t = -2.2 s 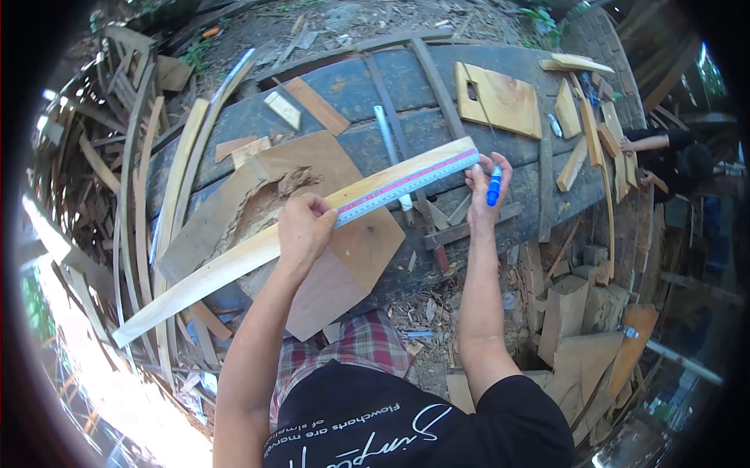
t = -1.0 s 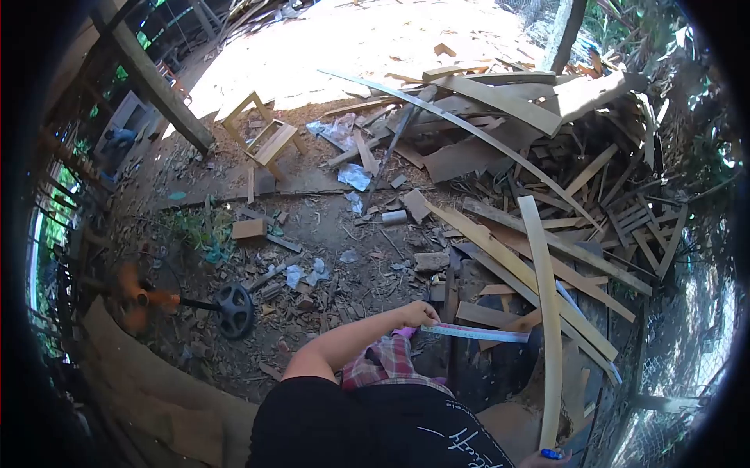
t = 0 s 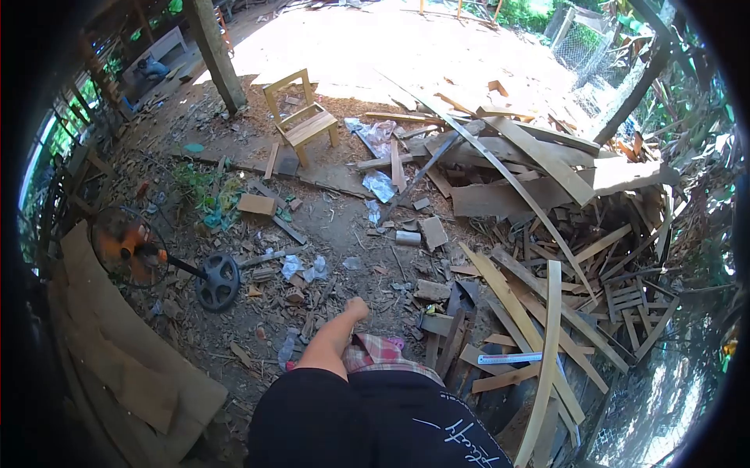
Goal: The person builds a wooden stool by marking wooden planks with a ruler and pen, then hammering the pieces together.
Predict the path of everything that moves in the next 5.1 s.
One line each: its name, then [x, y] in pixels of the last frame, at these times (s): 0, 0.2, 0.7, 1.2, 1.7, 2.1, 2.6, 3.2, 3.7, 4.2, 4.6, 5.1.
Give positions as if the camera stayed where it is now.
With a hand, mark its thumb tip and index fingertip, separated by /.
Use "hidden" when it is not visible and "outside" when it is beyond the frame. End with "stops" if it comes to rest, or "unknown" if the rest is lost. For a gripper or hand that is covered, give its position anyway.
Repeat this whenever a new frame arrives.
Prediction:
long pale wooden plank: [548, 369] [547, 369] [547, 373] [546, 372] [531, 411] [531, 411] [531, 411] [531, 411] [531, 411] [531, 411] [531, 411] hidden
blue marker pen: hidden hidden hidden outside [495, 372] [486, 385] [507, 407] [501, 405] [501, 405] hidden hidden hidden
left hand: [365, 309]/[360, 309] [350, 325]/[347, 323] [379, 331]/[378, 329] [368, 350]/[365, 347] [339, 328]/[338, 332] [319, 297]/[319, 299] [353, 333]/[355, 331] [327, 369]/[347, 361] [311, 341]/[312, 332] [273, 297]/[273, 290] [258, 239]/[263, 240] [275, 183]/[271, 187]
right hand: [584, 399]/[594, 398] [581, 394]/[592, 392] [566, 413]/[577, 409] [542, 415]/[554, 411] [503, 358]/[512, 354] [481, 393]/[488, 394] [498, 415]/[510, 417] [437, 434]/[438, 433] [430, 362]/[432, 360] [377, 270]/[382, 269] [355, 221]/[360, 220] [340, 151]/[344, 155]

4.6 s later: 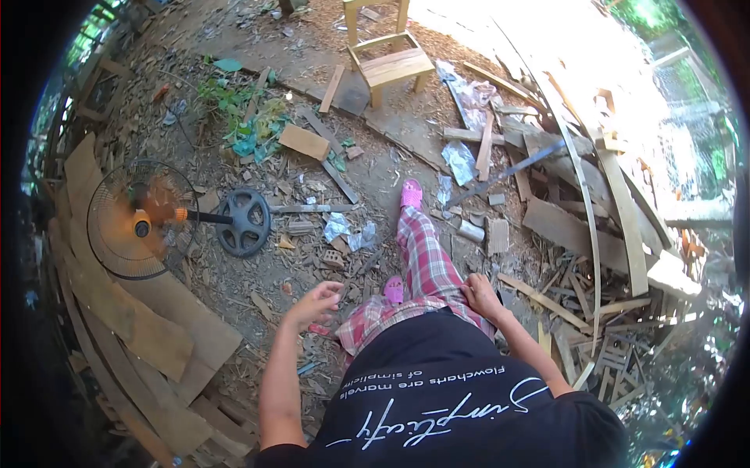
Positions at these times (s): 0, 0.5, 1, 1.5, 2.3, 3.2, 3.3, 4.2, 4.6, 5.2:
claw hammer with wooden handle: hidden hidden hidden [454, 82] [450, 88] [403, 93] [401, 89] [409, 88] [406, 97] [405, 98]
narrow reddish wooden slat: [390, 58] [390, 58] [390, 58] [390, 58] [390, 58] [390, 58] [390, 58] [399, 55] [403, 46] [402, 38]
left hand: [340, 297]/[341, 287] [376, 226]/[365, 220] [345, 172]/[340, 164] [340, 120]/[332, 121] [386, 59]/[382, 56] [364, 65]/[350, 67] [372, 75]/[356, 76] [387, 49]/[377, 56] [395, 37]/[383, 39] [398, 31]/[384, 31]
right hand: [462, 287]/[468, 286] [475, 191]/[479, 199] [468, 173]/[470, 181] [457, 138]/[461, 139] [451, 97]/[459, 97] [390, 94]/[394, 95] [387, 91]/[390, 91] [399, 85]/[401, 85] [394, 99]/[395, 100] [393, 101]/[395, 101]

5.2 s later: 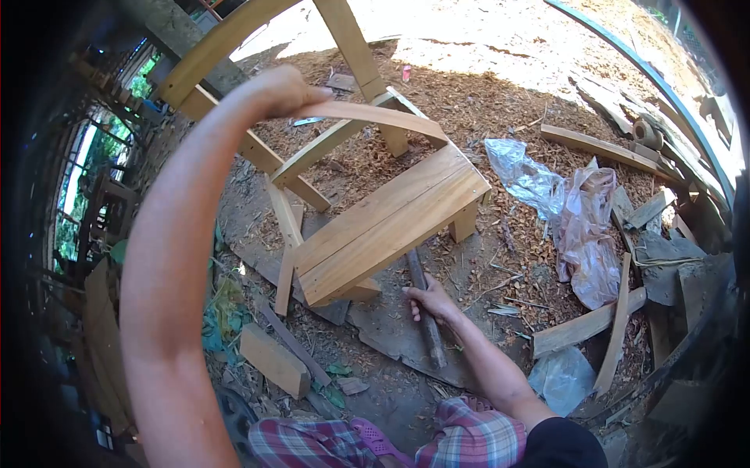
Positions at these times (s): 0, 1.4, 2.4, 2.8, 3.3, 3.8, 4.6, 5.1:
claw hammer with wooden handle: [423, 300] [437, 367] [613, 247] [542, 131] [510, 160] [495, 90] [501, 46] [310, 313]
narrow reddish wooden slat: [369, 113] [286, 284] stops
left hand: [333, 97]/[293, 114] [438, 281]/[450, 274] [412, 285]/[378, 214] [441, 297]/[404, 228] [483, 266]/[454, 201] [481, 269]/[473, 209] [464, 242]/[441, 198] [334, 340]/[344, 339]
right hand: [403, 290]/[409, 283] [459, 352]/[452, 331] [625, 192]/[610, 220] [540, 92]/[528, 123] [502, 125]/[495, 142] [451, 70]/[466, 95] [464, 9]/[482, 32] [292, 277]/[307, 281]

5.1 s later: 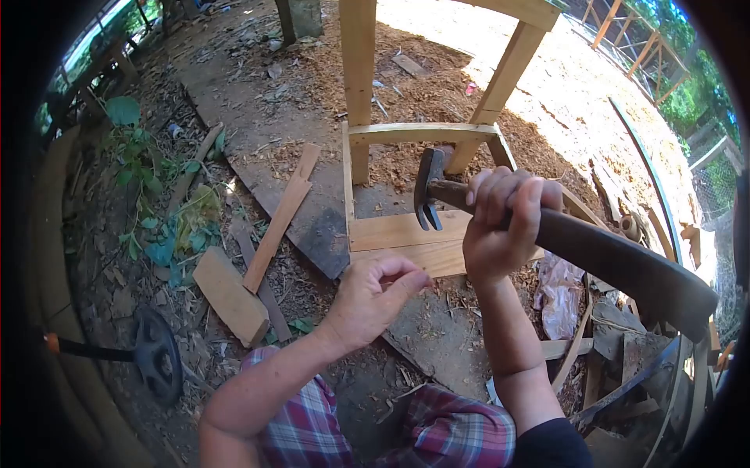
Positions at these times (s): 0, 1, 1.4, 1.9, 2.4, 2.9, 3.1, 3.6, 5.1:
claw hammer with wooden handle: [527, 220] [365, 247] [355, 248] [373, 197] [374, 185] [380, 148] [373, 141] [352, 133] [279, 117]
left hand: [419, 276]/[420, 280] [351, 239]/[336, 213] unknown
right hand: [537, 186]/[519, 197] [359, 230]/[370, 222] [348, 217]/[356, 220] [336, 155]/[343, 176] [333, 144]/[338, 171] [334, 125]/[343, 151] [331, 121]/[338, 143] [316, 117]/[327, 145] [217, 110]/[259, 119]

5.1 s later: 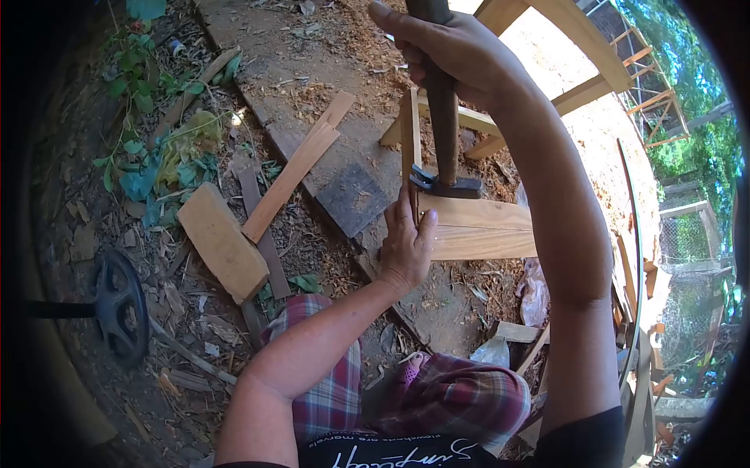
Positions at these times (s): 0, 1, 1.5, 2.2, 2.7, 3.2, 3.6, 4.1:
claw hammer with wooden handle: [437, 70] [464, 79] [500, 98] [508, 78] [525, 114] [586, 192] [581, 275] [580, 317]
left hand: [437, 215]/[400, 183] [434, 218]/[400, 184] [448, 249]/[401, 197] [440, 113]/[407, 78] [421, 106]/[406, 87] [425, 84]/[401, 68] [478, 296]/[459, 292] [468, 345]/[460, 354]
right hand: [366, 24]/[393, 56] [431, 9]/[443, 45] [490, 28]/[507, 67] [479, 27]/[506, 61] [506, 54]/[521, 93] [656, 139]/[654, 181] [647, 234]/[636, 259] [593, 325]/[581, 330]

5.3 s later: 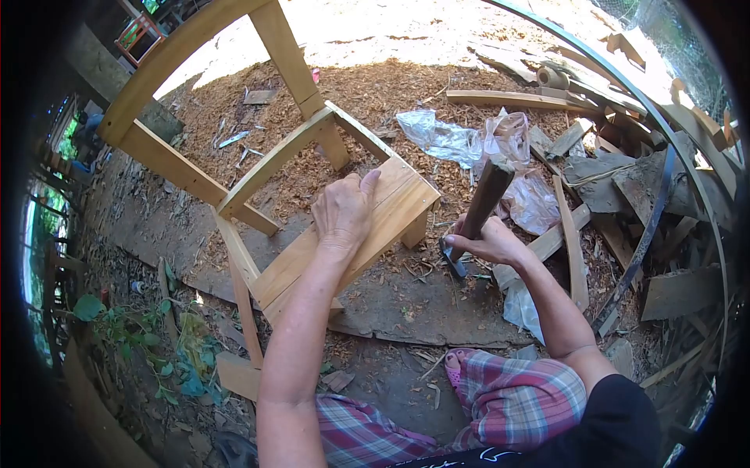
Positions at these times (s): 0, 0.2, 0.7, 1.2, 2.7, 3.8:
claw hammer with wooden handle: [475, 220] [471, 248] [498, 270] [458, 311] [414, 296] [438, 300]
left hand: [376, 173]/[358, 197] [374, 176]/[356, 189] [394, 237]/[392, 202] [344, 272]/[331, 239] [354, 283]/[371, 256] [275, 291]/[253, 274]
right hand: [451, 236]/[461, 234] [463, 262]/[449, 255] [482, 256]/[477, 255] [452, 313]/[451, 295] [389, 279]/[391, 256] [418, 292]/[404, 284]

